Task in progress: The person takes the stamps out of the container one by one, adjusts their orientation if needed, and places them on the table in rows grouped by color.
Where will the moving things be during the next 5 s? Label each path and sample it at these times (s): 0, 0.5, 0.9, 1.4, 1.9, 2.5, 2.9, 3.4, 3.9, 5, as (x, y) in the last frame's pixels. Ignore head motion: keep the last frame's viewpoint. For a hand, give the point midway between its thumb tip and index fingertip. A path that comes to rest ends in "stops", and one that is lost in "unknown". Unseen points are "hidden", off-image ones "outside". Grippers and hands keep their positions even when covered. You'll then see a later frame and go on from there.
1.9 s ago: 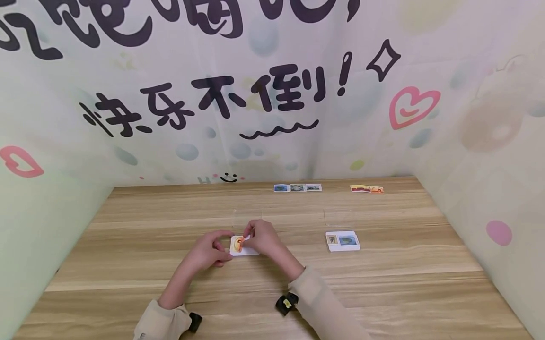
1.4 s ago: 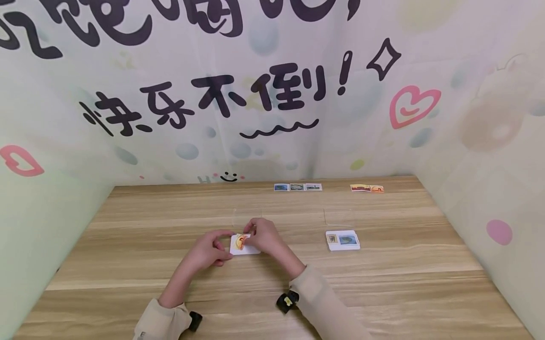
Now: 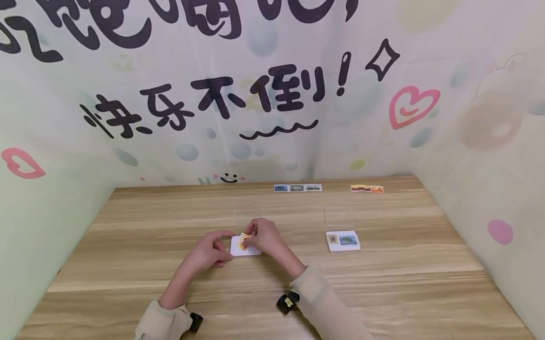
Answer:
orange and yellow stamp: (244, 242) (244, 241) (245, 242) (246, 242) (246, 241) (247, 241) (248, 241) (249, 242) (250, 239) (254, 233)
right hand: (245, 240) (246, 237) (246, 237) (245, 235) (246, 236) (247, 235) (249, 235) (249, 236) (252, 233) (257, 228)

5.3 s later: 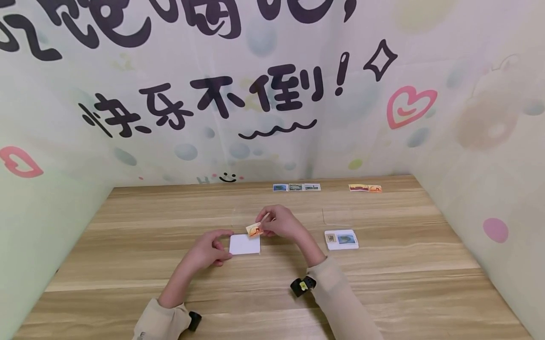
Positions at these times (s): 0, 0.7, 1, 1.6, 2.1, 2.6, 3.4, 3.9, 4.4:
orange and yellow stamp: (255, 230) (259, 226) (261, 224) (265, 220) (268, 218) (271, 217) (277, 213) (281, 211) (286, 209)
right hand: (258, 225) (263, 221) (265, 220) (269, 216) (272, 214) (274, 213) (280, 209) (285, 207) (290, 204)

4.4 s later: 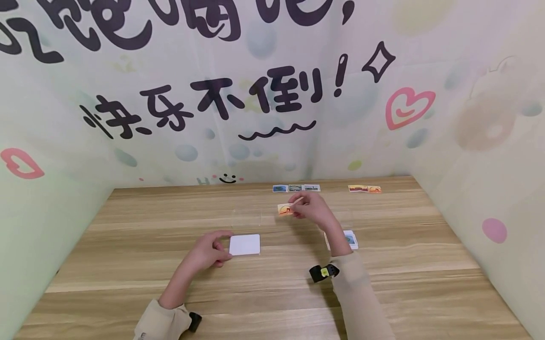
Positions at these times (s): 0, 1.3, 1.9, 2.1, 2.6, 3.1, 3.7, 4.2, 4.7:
orange and yellow stamp: (285, 210) (296, 204) (300, 204) (302, 203) (304, 203) (307, 201) (311, 199) (315, 198) (317, 197)
right hand: (289, 205) (300, 201) (303, 201) (305, 200) (308, 200) (311, 198) (315, 196) (318, 194) (321, 193)

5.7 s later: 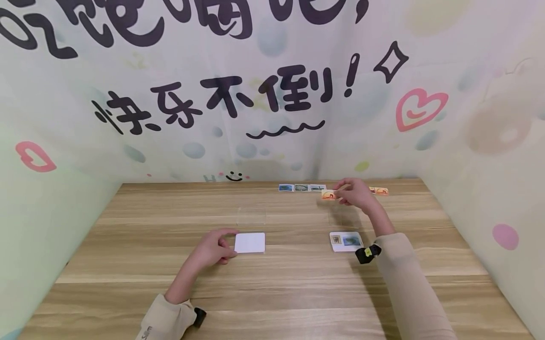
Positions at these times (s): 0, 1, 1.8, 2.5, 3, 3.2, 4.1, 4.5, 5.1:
orange and yellow stamp: (330, 195) (336, 192) (343, 190) (346, 189) stops
right hand: (333, 192) (341, 189) (346, 187) (350, 187) stops

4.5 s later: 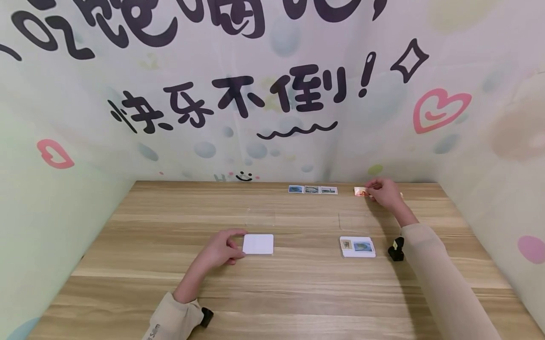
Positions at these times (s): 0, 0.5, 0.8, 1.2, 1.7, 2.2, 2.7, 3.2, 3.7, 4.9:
left hand: (246, 245) (245, 245) (246, 245) (245, 245) (245, 245) (245, 245) (245, 245) (245, 243) (250, 242) (277, 236)

